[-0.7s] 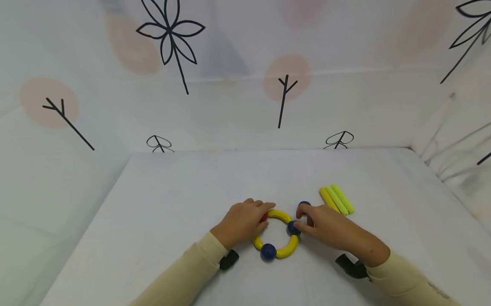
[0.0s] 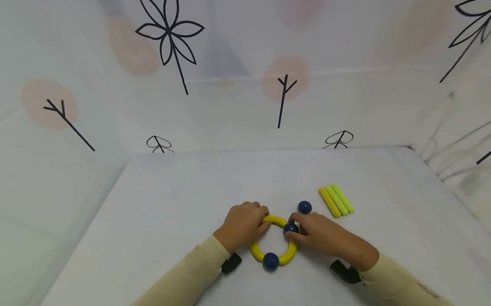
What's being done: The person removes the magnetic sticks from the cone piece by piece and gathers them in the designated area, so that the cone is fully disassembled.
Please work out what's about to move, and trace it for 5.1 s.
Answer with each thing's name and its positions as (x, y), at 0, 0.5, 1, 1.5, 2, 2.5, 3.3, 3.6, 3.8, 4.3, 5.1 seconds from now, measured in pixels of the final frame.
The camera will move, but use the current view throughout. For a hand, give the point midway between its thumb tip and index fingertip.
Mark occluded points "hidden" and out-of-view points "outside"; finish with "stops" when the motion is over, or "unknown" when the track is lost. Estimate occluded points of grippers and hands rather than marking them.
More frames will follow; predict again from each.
dark blue magnetic ball: (291, 230) (289, 232) (294, 236) (297, 248) (295, 256) (293, 261) (293, 263) (293, 263) (293, 263) (290, 263) (289, 263)
dark blue magnetic ball: (271, 262) (268, 262) (265, 258) (261, 258) (256, 259) (253, 259) (253, 259) (253, 259) (253, 256) (251, 252) (250, 253)
curved yellow magnetic stick: (275, 219) (273, 221) (269, 216) stops
curved yellow magnetic stick: (255, 250) (253, 250) (251, 248) (248, 247) (245, 247) (244, 247) (242, 242) (242, 242) (243, 240) stops
curved yellow magnetic stick: (289, 254) (287, 255) (286, 258) (281, 266) (276, 271) (272, 273) (272, 274) (272, 274) (271, 272) (269, 270) (267, 270)
left hand: (275, 221) (273, 221) (269, 218) (267, 216) (266, 215) (266, 215) (261, 220) (258, 225) (260, 222) stops
right hand: (294, 235) (293, 236) (298, 242) (301, 252) (300, 262) (300, 268) (296, 257) (286, 228) (278, 223) (277, 221) (278, 215)

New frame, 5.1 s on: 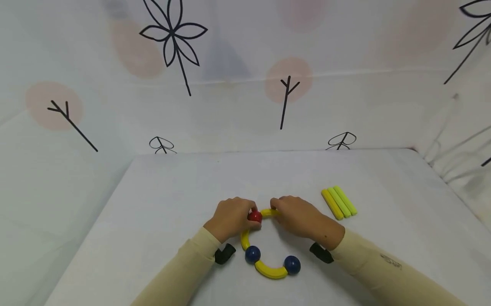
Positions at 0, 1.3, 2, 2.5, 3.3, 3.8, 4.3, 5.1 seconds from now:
red magnetic ball: (255, 218) (256, 210) (256, 210) (258, 211) (270, 213) (270, 213) (282, 197) (305, 191)
dark blue magnetic ball: (292, 264) (291, 256) (290, 256) (291, 258) (272, 272) stops
dark blue magnetic ball: (252, 254) (252, 245) (252, 245) (253, 245) (247, 237) stops
curved yellow magnetic stick: (272, 213) (320, 239) stops
curved yellow magnetic stick: (245, 239) (246, 232) (246, 230) (248, 226) (255, 219) stops
curved yellow magnetic stick: (270, 272) (269, 263) (269, 262) (269, 263) (252, 262) stops
left hand: (265, 221) (266, 213) (260, 215) (253, 226) (261, 221) stops
right hand: (281, 217) (326, 245) (326, 246) (308, 227) (276, 213) (275, 217) (286, 202) (310, 194)

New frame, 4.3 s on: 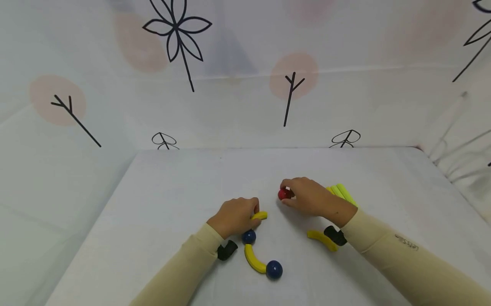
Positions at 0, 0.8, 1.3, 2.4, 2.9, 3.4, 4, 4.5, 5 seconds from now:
red magnetic ball: (285, 195) (308, 189) (308, 192) stops
dark blue magnetic ball: (274, 270) (274, 270) (274, 270) (274, 270) (274, 270) (269, 271) (259, 266) stops
dark blue magnetic ball: (249, 236) (249, 237) (249, 237) (253, 233) (252, 236) (255, 231) (255, 224) stops
curved yellow magnetic stick: (257, 217) (258, 216) (258, 217) (262, 216) (262, 217) (264, 218) (272, 218) (290, 207) (320, 218)
curved yellow magnetic stick: (253, 261) (253, 261) (253, 261) (254, 258) (254, 258) (252, 257) (248, 248) stops
left hand: (265, 220) (265, 220) (265, 220) (271, 217) (261, 233) (262, 237) (266, 231) stops
right hand: (289, 200) (313, 193) (313, 195) (304, 192) (279, 215) (272, 221) (279, 224) (297, 213) (324, 223)

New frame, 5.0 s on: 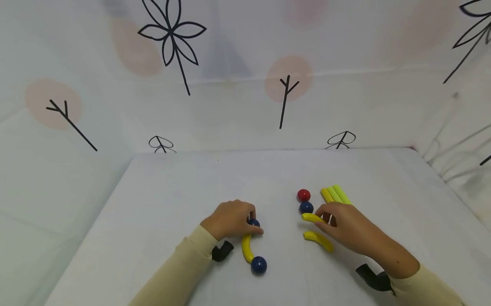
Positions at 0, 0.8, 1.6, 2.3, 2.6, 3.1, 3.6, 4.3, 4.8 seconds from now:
dark blue magnetic ball: (254, 224) (253, 225) (254, 224) (254, 224) (259, 222) (261, 223) (263, 224) (270, 226) (280, 213)
curved yellow magnetic stick: (316, 219) (320, 227) (320, 229) stops
curved yellow magnetic stick: (246, 248) (246, 248) (246, 248) (248, 247) (251, 244) (252, 243) stops
left hand: (264, 229) (263, 229) (264, 229) (265, 229) (270, 226) (256, 234) (259, 242) (262, 240) (263, 241)
right hand: (320, 224) (324, 231) (325, 232) (325, 229) (322, 226) (287, 220) (268, 226) (273, 230) (284, 215)

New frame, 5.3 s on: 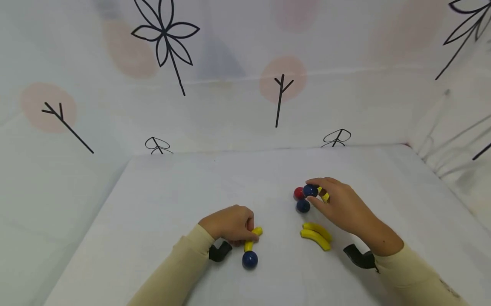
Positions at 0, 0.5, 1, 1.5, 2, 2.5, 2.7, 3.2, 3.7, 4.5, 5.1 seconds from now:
dark blue magnetic ball: (249, 260) (250, 260) (250, 259) (249, 259) (253, 256) (262, 254) (264, 252) (266, 250) (262, 251) (263, 241) (265, 235)
dark blue magnetic ball: (311, 191) (316, 196) (315, 198) (315, 200) (319, 200) stops
curved yellow magnetic stick: (251, 240) (250, 239) (250, 239) (250, 239) (257, 237) (264, 234) (265, 233) (273, 231) (280, 238) (282, 235) (286, 229)
left hand: (259, 239) (259, 239) (259, 238) (259, 238) (266, 236) (276, 232) (277, 230) (277, 229) (277, 244) (275, 246) (276, 241)
right hand: (314, 193) (320, 197) (320, 201) (319, 202) (317, 197) (289, 231) (284, 241) (286, 237) (289, 243) (290, 241) (292, 234)

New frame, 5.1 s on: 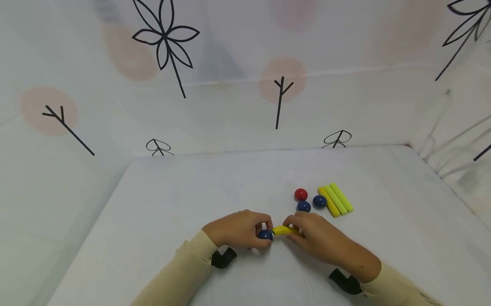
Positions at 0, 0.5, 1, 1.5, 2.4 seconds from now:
dark blue magnetic ball: (265, 236) (266, 225) (267, 218) (268, 223) (288, 201)
curved yellow magnetic stick: (287, 230) (309, 206) (322, 216) (320, 222) (320, 222)
left hand: (277, 242) (278, 230) (280, 221) (281, 227) (298, 203)
right hand: (292, 235) (314, 212) (328, 221) (324, 226) (323, 225)

